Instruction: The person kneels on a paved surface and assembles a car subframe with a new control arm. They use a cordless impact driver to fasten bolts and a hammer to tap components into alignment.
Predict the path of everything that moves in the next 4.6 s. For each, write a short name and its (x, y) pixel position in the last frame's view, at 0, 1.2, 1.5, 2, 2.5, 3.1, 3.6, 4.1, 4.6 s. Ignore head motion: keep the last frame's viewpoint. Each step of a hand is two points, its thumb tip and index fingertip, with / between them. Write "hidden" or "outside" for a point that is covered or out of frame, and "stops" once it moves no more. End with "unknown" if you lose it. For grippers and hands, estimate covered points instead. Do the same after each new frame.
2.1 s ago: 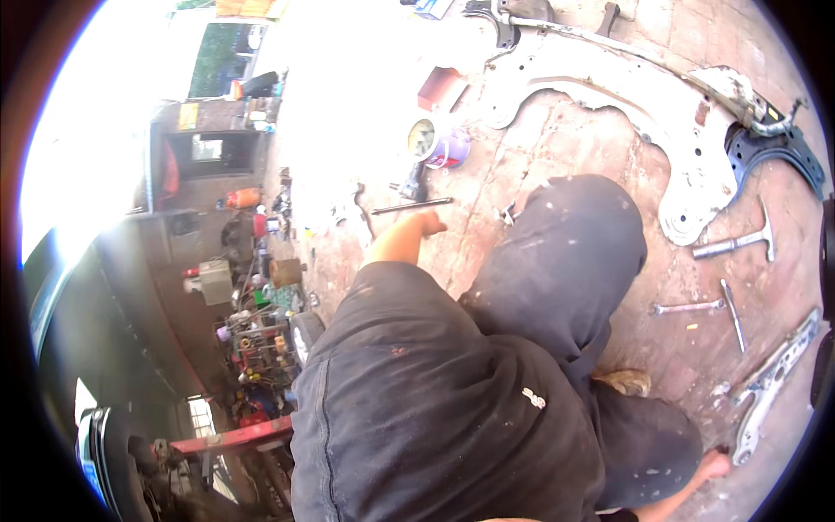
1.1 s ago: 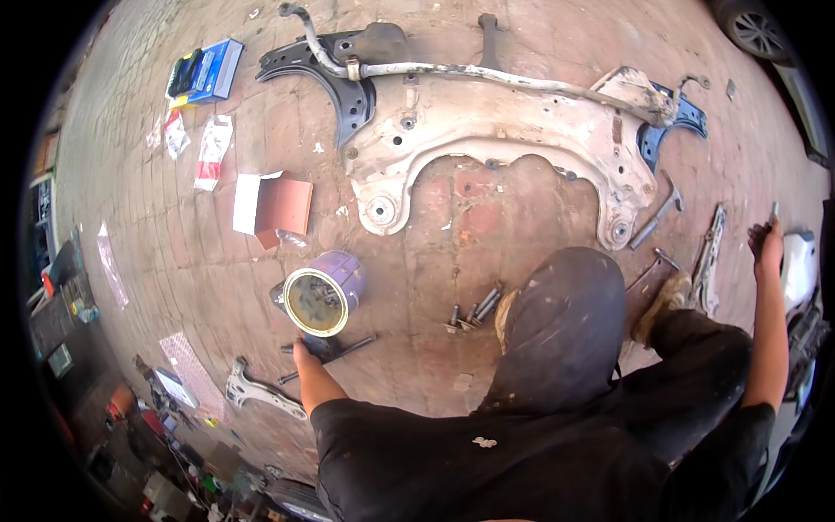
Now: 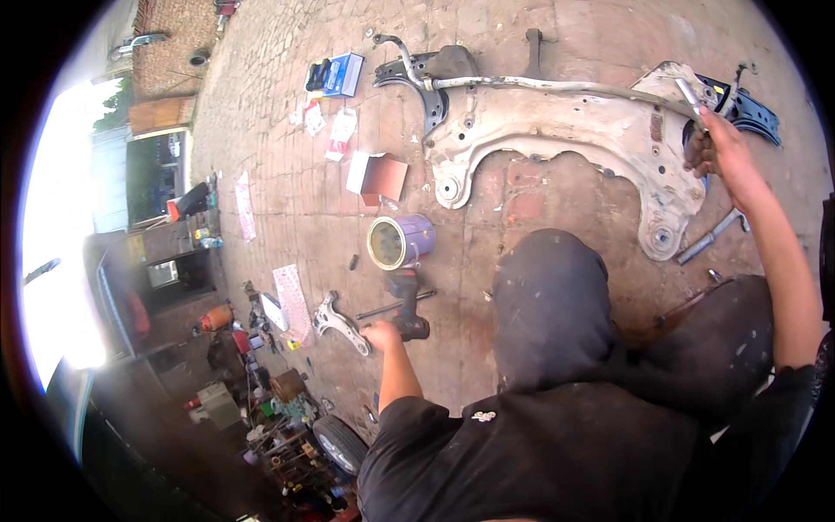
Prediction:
blue cordless impact driver: (407, 305) (622, 198) (622, 198) (622, 198) (622, 198) (533, 205) (563, 188) (695, 206) (704, 212)
long chrome socket: (689, 97) (766, 158) (764, 157) (726, 146) (770, 161) (749, 175) (746, 159) hidden hidden
left hand: (379, 322)/(370, 325) (531, 173)/(518, 156) (550, 213)/(533, 199) (516, 275)/(501, 269) (519, 274)/(504, 264) (508, 223)/(483, 243) (494, 217)/(481, 221) (569, 196)/(569, 160) (579, 204)/(584, 167)
right hand: (703, 107)/(695, 132) (780, 176)/(758, 188) (777, 176)/(758, 188) (747, 161)/(721, 164) (785, 180)/(765, 175) (763, 192)/(750, 191) (760, 185)/(747, 185) unknown

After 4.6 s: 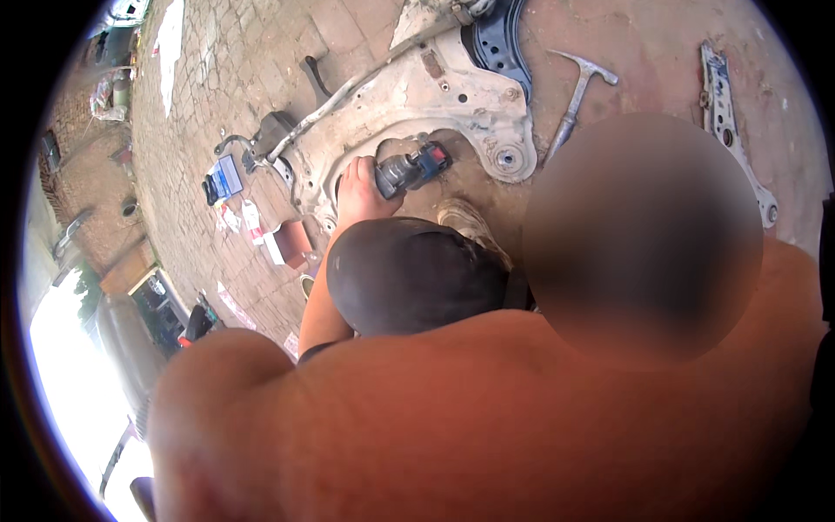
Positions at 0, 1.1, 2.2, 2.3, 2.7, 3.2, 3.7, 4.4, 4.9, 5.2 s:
blue cordless impact driver: (407, 171) (367, 184) (381, 178) (381, 178) (377, 181) (372, 181) (340, 158) (507, 69) (505, 62) (502, 61)
long chrome socket: hidden (416, 111) (454, 109) (456, 112) (446, 125) (442, 122) (338, 69) (464, 25) stops
left hand: (397, 191)/(375, 162) (425, 188)/(392, 155) (430, 187)/(395, 150) (430, 187)/(396, 151) (430, 190)/(397, 153) (430, 187)/(399, 152) (355, 128)/(366, 128) (469, 53)/(488, 62) (466, 62)/(482, 69) (470, 61)/(485, 68)
right hand: outside/(397, 495) (426, 126)/(455, 136) (445, 98)/(443, 112) (448, 102)/(447, 114) (430, 117)/(445, 125) (414, 143)/(434, 146) (426, 175)/(406, 104) (526, 84)/(517, 67) stops

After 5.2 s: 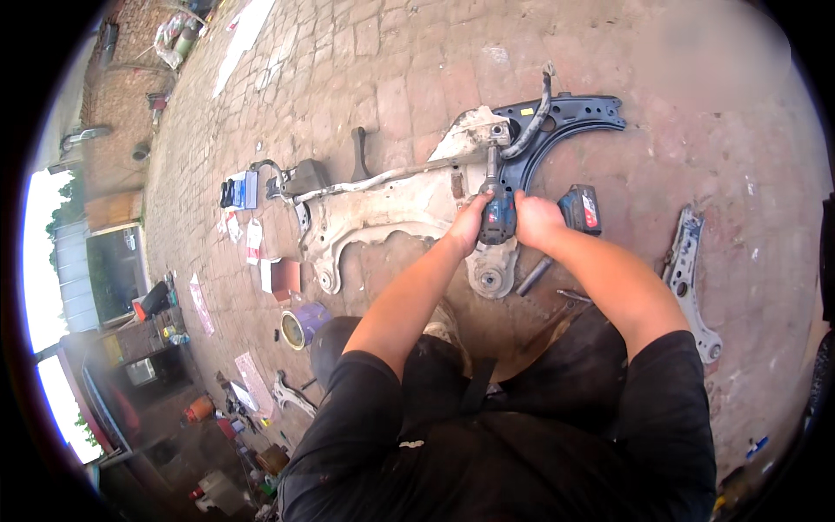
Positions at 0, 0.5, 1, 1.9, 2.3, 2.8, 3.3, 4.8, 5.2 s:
blue cordless impact driver: (510, 214) (524, 215) (514, 217) (524, 222) stops
left hand: (488, 192)/(497, 200) (505, 180)/(497, 175) (500, 153)/(484, 126) stops
right hand: (526, 222)/(525, 204) (536, 224)/(534, 202) (508, 232)/(521, 201) (539, 227)/(536, 206) (542, 226)/(537, 206) (542, 226)/(538, 207) (541, 225)/(537, 207) (544, 211)/(541, 204) (541, 216)/(538, 207)

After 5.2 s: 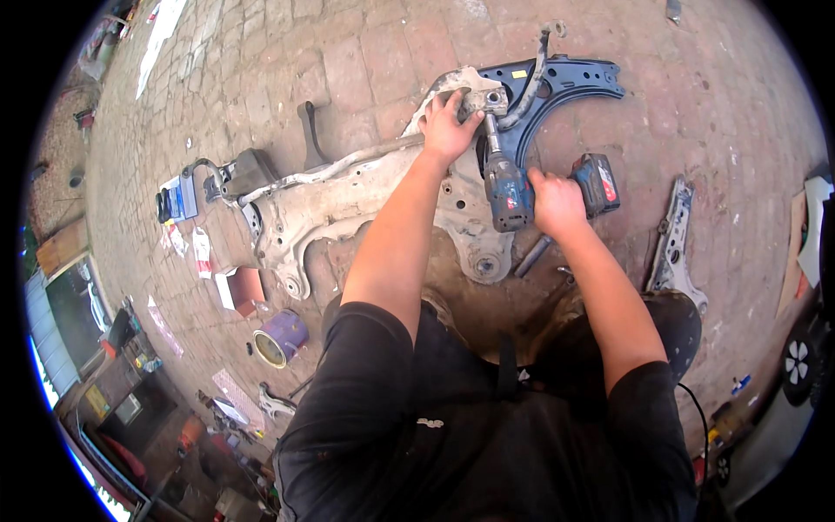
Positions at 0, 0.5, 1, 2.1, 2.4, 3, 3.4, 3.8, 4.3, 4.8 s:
blue cordless impact driver: (522, 194) (520, 192) (519, 191) (520, 187) (516, 187) (521, 197) (477, 245) (409, 268) (373, 266) (343, 273)
long chrome socket: (492, 133) (492, 133) (491, 131) (492, 129) (492, 127) (489, 121) (434, 176) (328, 173) (311, 194) (291, 231)
right hand: (541, 193)/(537, 184) (539, 194)/(536, 183) (536, 197)/(532, 181) (539, 191)/(534, 177) (532, 199)/(529, 172) (532, 206)/(529, 180) (492, 238)/(485, 225) (427, 256)/(412, 232) (400, 245)/(380, 217) (371, 273)/(356, 245)

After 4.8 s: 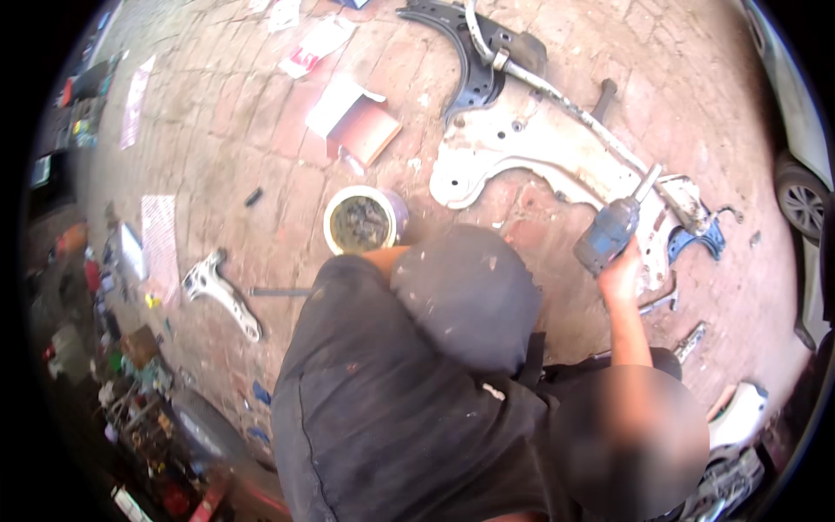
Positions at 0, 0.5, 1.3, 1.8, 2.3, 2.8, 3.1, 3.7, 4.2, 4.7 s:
blue cordless impact driver: (611, 238) (536, 208) (510, 206) stops
long chrome socket: (647, 183) (542, 147) (470, 147) stops
long bent metal sway bar: (594, 124) (594, 124) (594, 124) (493, 87) (495, 97) (496, 98) (497, 97) (500, 95) (487, 91) (564, 124)
small metal bolt: hidden (463, 55) (446, 59) hidden hidden hidden hidden hidden hidden hidden
left hand: (479, 269)/(483, 253) (479, 62)/(471, 59) (456, 73)/(457, 73) (488, 62)/(485, 83) (490, 65)/(494, 79) (491, 64)/(495, 79) (494, 66)/(498, 84) (498, 62)/(492, 76) (502, 65)/(497, 71) (506, 62)/(497, 75)
right hand: (611, 253)/(622, 226) (537, 232)/(552, 209) (503, 140)/(499, 120) (497, 86)/(513, 47) (492, 88)/(510, 49) (493, 86)/(511, 48) (497, 84)/(512, 49) (495, 83)/(514, 49) (501, 77)/(510, 48) (506, 79)/(514, 46)

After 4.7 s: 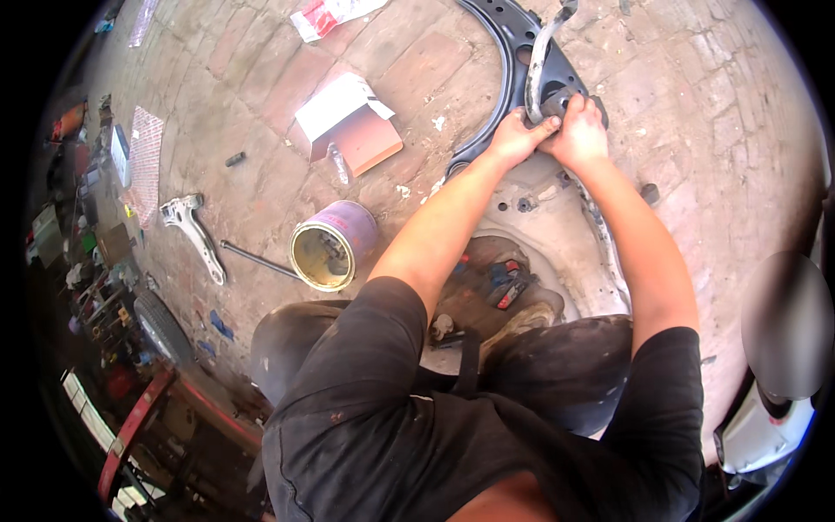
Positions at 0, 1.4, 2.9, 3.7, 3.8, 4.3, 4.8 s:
long bent metal sway bar: (583, 196) (588, 234) (586, 220) (585, 212) (589, 227) (585, 250) (575, 259)
small metal bolt: hidden hidden (519, 176) (529, 204) (540, 209) (604, 209) (602, 209)
left hand: (555, 118)/(539, 120) (507, 110)/(502, 125) (527, 189)/(521, 172) (539, 219)/(535, 201) (548, 225)/(547, 201) (593, 255)/(592, 222) (587, 254)/(587, 224)
right hand: (545, 136)/(576, 101) (581, 255)/(601, 230) (588, 248)/(594, 237) (588, 247)/(602, 233) (590, 251)/(611, 234) (689, 325)/(701, 328) (684, 334)/(681, 353)

